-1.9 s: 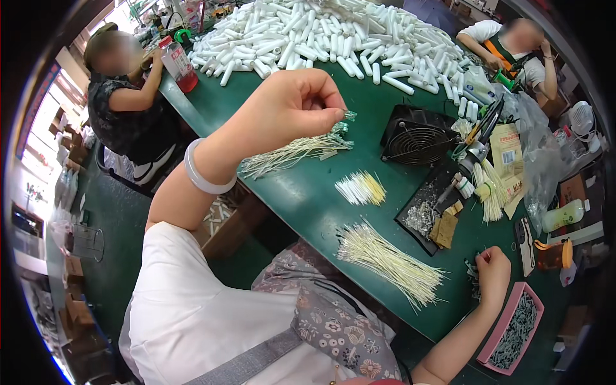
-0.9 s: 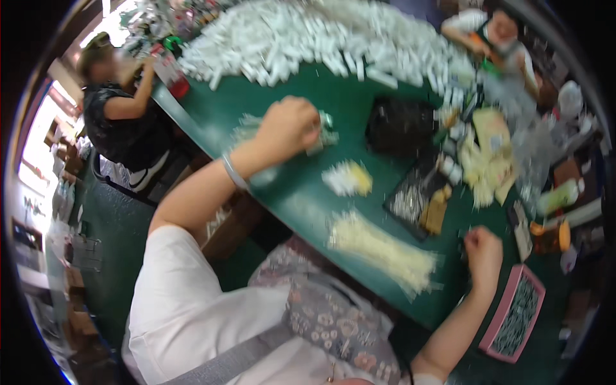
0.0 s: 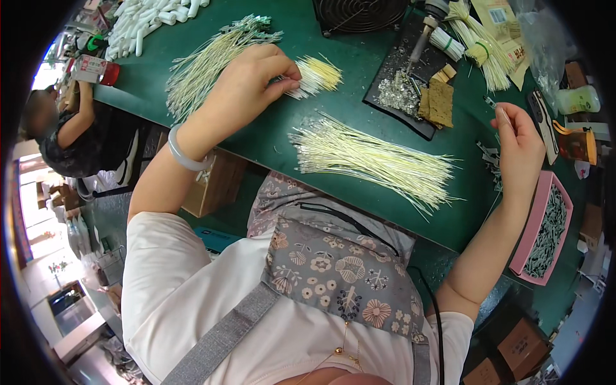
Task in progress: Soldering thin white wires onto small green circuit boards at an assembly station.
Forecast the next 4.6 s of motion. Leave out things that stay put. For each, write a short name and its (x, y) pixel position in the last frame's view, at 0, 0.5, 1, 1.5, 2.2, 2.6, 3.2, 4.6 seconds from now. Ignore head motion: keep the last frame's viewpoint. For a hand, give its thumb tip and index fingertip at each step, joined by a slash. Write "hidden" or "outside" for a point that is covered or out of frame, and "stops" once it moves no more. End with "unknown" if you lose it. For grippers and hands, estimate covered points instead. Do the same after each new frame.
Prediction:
small green circuit board: (490, 102) (480, 109) (474, 103) (478, 102) (493, 100) (508, 98) (502, 104) (396, 151)
right hand: (500, 110)/(498, 107) (490, 116)/(490, 115) (481, 105)/(482, 105) (482, 105)/(483, 105) (499, 103)/(499, 101) (514, 105)/(514, 101) (508, 111)/(509, 107) (409, 168)/(401, 153)

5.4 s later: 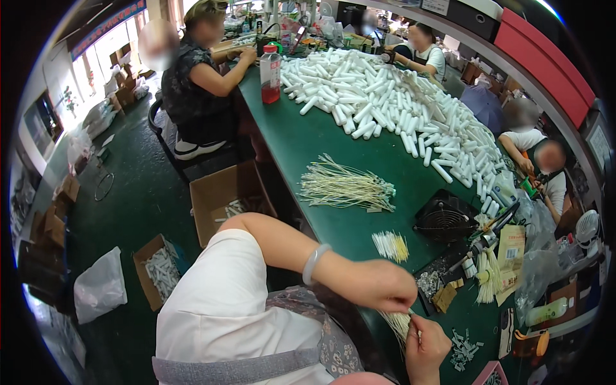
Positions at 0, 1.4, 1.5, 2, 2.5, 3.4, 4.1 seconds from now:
small green circuit board: (411, 313) (412, 317) (411, 321) (415, 299) (417, 300) (420, 291) (430, 290)
thin silver solder wire: hidden hidden hidden (413, 350) (414, 343) (427, 328) (434, 294)
short yellow wire: hidden hidden hidden (412, 294) (414, 300) hidden (427, 287)
left hand: (400, 315)/(401, 305) (404, 316)/(407, 307) (403, 318)/(406, 310) (407, 292)/(409, 289) (405, 297)/(408, 292) (408, 291)/(408, 284) (414, 288)/(415, 282)
right hand: (413, 324)/(415, 319) (414, 321)/(417, 319) (413, 325)/(416, 322) (418, 307)/(419, 301) (421, 304)/(420, 296) (436, 311)/(435, 306) (434, 302)/(441, 299)

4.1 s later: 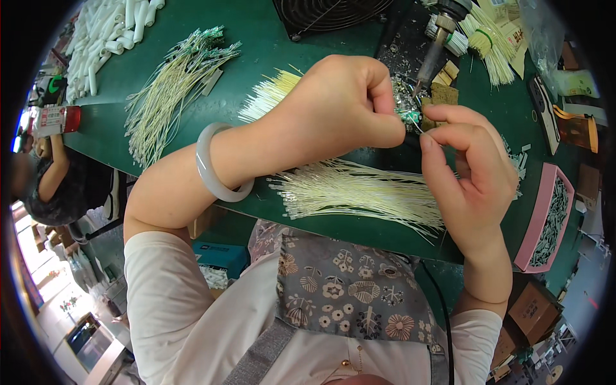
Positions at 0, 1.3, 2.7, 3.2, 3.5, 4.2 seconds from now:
small green circuit board: (409, 116) (419, 96) (427, 149) (370, 191) (383, 187) (418, 176)
thin silver solder wire: (420, 130) (424, 109) (466, 176) (395, 195) (399, 206) (447, 190)
short yellow wire: (399, 115) (412, 98) (404, 159) (387, 202) (377, 224) hidden
long thin white wire: hidden hidden (357, 162) (370, 155) (354, 167) (396, 144)
left hand: (379, 127)/(372, 119) (390, 103)/(383, 98) (313, 147)/(316, 138) (307, 147)/(313, 140) (296, 182)/(311, 153) (382, 160)/(363, 172)
right hand: (428, 142)/(438, 139) (439, 122)/(440, 114) (452, 165)/(452, 159) (404, 196)/(404, 188) (406, 211)/(410, 206) (434, 175)/(438, 163)

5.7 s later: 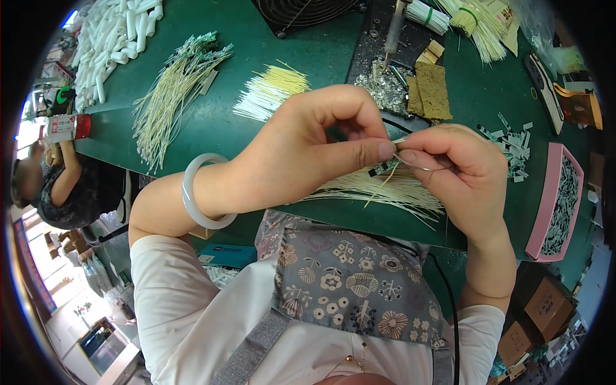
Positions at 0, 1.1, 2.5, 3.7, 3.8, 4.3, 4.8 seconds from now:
small green circuit board: (383, 167) (397, 128) (395, 77) (394, 83) (395, 83) (399, 81) (393, 87)
thin silver solder wire: (424, 168) (426, 148) (407, 94) (405, 91) (406, 91) (410, 89) (428, 86)
long thin white wire: (397, 142) (355, 126) (271, 167) (267, 176) stops
left hand: (380, 158)/(378, 148) (378, 141)/(375, 130) (373, 89)/(365, 82) (372, 95)/(360, 88) (371, 94)/(359, 89) (376, 93)/(364, 89) (367, 98)/(358, 92)
right hand: (406, 157)/(406, 142) (407, 135)/(403, 112) (411, 108)/(418, 103) (413, 106)/(415, 97) (413, 106)/(415, 97) (419, 103)/(421, 94) (434, 100)/(439, 95)

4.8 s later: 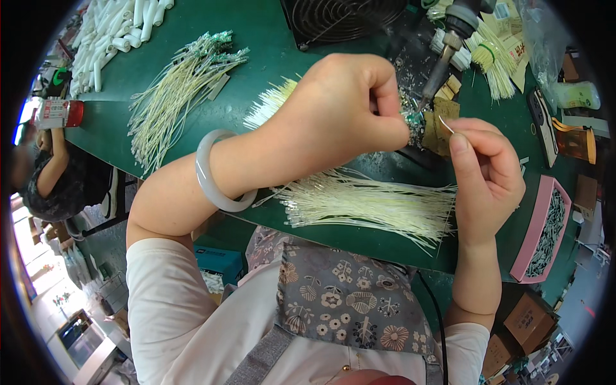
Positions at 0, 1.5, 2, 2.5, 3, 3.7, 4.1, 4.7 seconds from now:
small green circuit board: (412, 119) (378, 167) (386, 174) (382, 172) (378, 171) (376, 173) stops
thin silver solder wire: (447, 125) (414, 184) (421, 192) (417, 189) (413, 186) stops
long thin white wire: (271, 195) (277, 182) (291, 182) (289, 180) (286, 179) stops
left hand: (384, 126)/(377, 120) (280, 105)/(278, 98) (284, 114)/(283, 109) (282, 109)/(287, 97) (291, 104)/(285, 93) (290, 109)/(281, 100) (287, 101)/(275, 90) (281, 104)/(271, 96)
right hand: (450, 139)/(455, 135) (402, 182)/(403, 170) (400, 185)/(401, 175) unknown

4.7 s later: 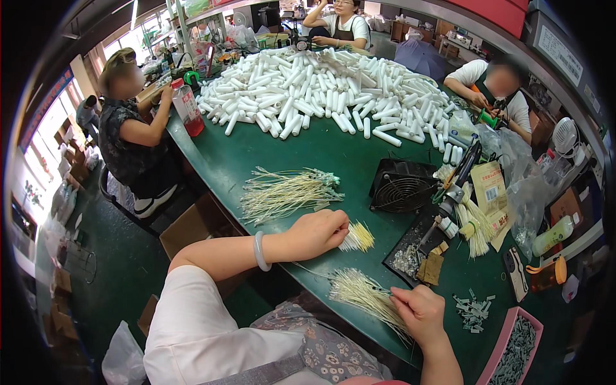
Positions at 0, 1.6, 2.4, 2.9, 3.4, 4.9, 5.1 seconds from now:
short white wire: (346, 229) (341, 235) hidden hidden (272, 295) hidden hidden
left hand: (344, 234)/(340, 227) (346, 239)/(341, 235) (269, 330)/(266, 334) (261, 336)/(259, 340) (268, 294)/(267, 297) (292, 305)/(291, 301) (278, 310)/(277, 305)

